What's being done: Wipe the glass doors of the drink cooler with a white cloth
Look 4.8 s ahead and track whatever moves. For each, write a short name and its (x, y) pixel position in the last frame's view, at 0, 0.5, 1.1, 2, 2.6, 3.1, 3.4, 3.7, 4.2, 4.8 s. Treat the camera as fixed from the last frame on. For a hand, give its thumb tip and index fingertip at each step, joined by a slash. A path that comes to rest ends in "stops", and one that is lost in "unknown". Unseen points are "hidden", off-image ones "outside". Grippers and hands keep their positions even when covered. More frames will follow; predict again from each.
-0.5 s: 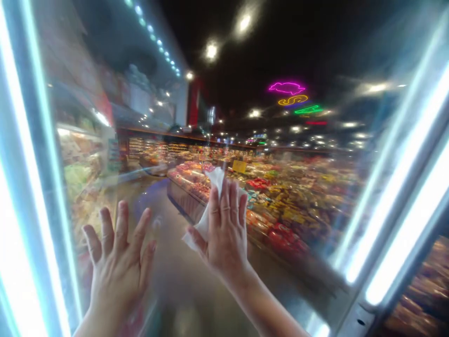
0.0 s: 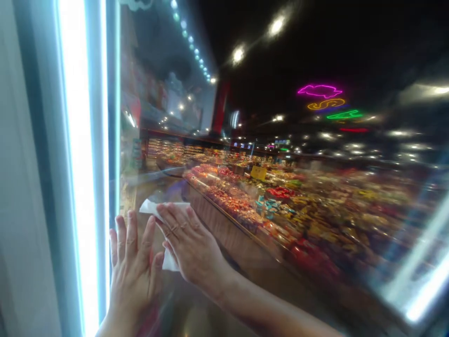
white cloth: (167, 227) (116, 202) (296, 266) outside outside outside outside (237, 331) (158, 296) outside
left hand: (158, 245)/(153, 217) (122, 274)/(102, 249) (233, 287)/(246, 268) outside outside (322, 312)/(360, 305) (238, 320)/(261, 310) (191, 331)/(202, 315) outside outside
right hand: (165, 226)/(154, 199) (116, 234)/(103, 206) (275, 275)/(297, 258) outside outside (384, 334)/(373, 319) (320, 334)/(304, 325) (248, 335)/(222, 320) (170, 322)/(140, 299) outside

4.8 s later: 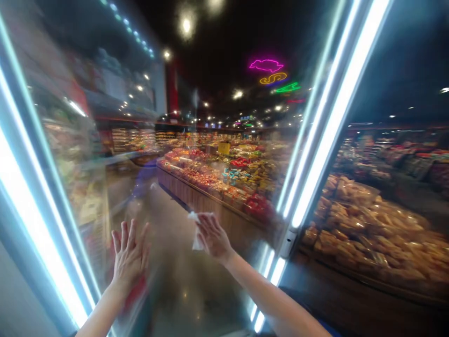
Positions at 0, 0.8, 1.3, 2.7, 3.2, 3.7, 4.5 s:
white cloth: (200, 229) (337, 159) (336, 131) outside outside outside (242, 6)
left hand: (146, 243)/(145, 225) (273, 208)/(289, 194) (280, 152)/(306, 135) outside (47, 70)/outside (264, 32)/outside (238, 22)/outside
right hand: (201, 232)/(197, 220) (325, 171)/(344, 153) (322, 126)/(343, 95) outside (1, 9)/outside outside (223, 37)/outside

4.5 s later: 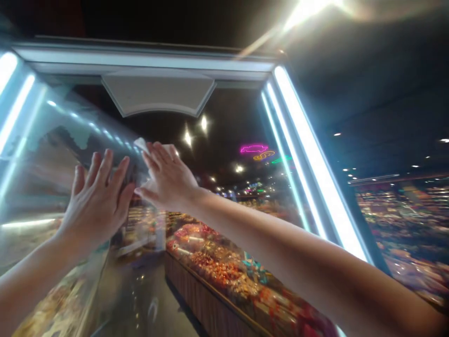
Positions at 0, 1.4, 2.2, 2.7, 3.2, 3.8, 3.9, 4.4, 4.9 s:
white cloth: (154, 164) (218, 306) outside outside outside outside outside outside hidden
left hand: (134, 185)/(126, 160) (180, 308)/(179, 258) outside outside outside outside outside unknown
right hand: (133, 190)/(140, 154) (226, 281)/(207, 252) outside outside outside outside outside unknown

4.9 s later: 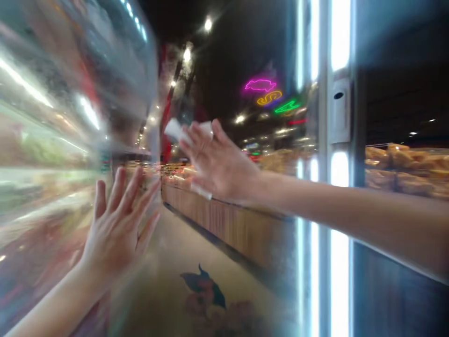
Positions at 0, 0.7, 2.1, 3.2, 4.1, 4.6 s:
white cloth: (192, 153) (103, 90) (185, 144) (263, 233) outside (50, 177)
left hand: (158, 217)/(159, 183) (76, 229)/(70, 197) (167, 193)/(168, 159) (173, 262)/(183, 235) (97, 327)/(98, 296) (39, 317)/(39, 288)
right hand: (193, 183)/(181, 146) (104, 126)/(90, 87) (194, 136)/(179, 110) (248, 246)/(264, 220) (159, 329)/(131, 325) (58, 213)/(28, 191)

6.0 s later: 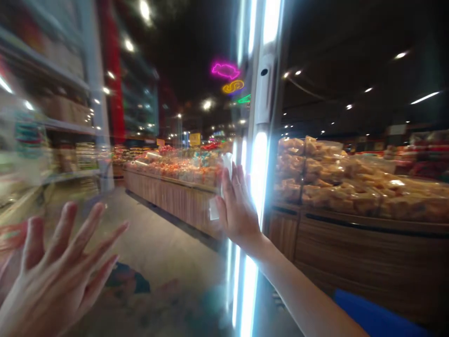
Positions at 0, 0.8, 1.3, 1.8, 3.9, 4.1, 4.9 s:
white cloth: (224, 187) (162, 260) (54, 237) outside (143, 91) outside outside
left hand: (116, 264)/(126, 235) outside outside outside unknown
right hand: (220, 198)/(228, 171) (154, 273)/(141, 253) (58, 277)/(1, 263) outside (134, 114)/(116, 69) outside outside

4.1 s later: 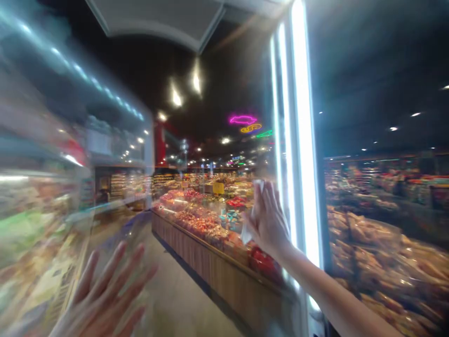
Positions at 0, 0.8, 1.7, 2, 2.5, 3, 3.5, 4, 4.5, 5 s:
white cloth: (255, 212) (202, 173) (187, 116) (144, 121) (112, 94) (50, 130) (132, 137) (164, 82) (174, 142) (2, 126)
left hand: (137, 295)/(139, 265) (151, 197)/(162, 169) (125, 156)/(132, 132) (83, 163)/(86, 131) (41, 165)/(7, 118) (82, 132)/(47, 89) (155, 145)/(144, 109) (196, 81)/(189, 62) (186, 136)/(202, 123) (58, 140)/(60, 111)
right hand: (240, 213)/(257, 185) (190, 189)/(182, 151) (150, 127)/(155, 92) (118, 133)/(116, 95) (68, 90)/(85, 56) (83, 148)/(70, 114) (217, 150)/(209, 119) (235, 140)/(250, 100) (235, 141)/(238, 107) (153, 175)/(150, 130)

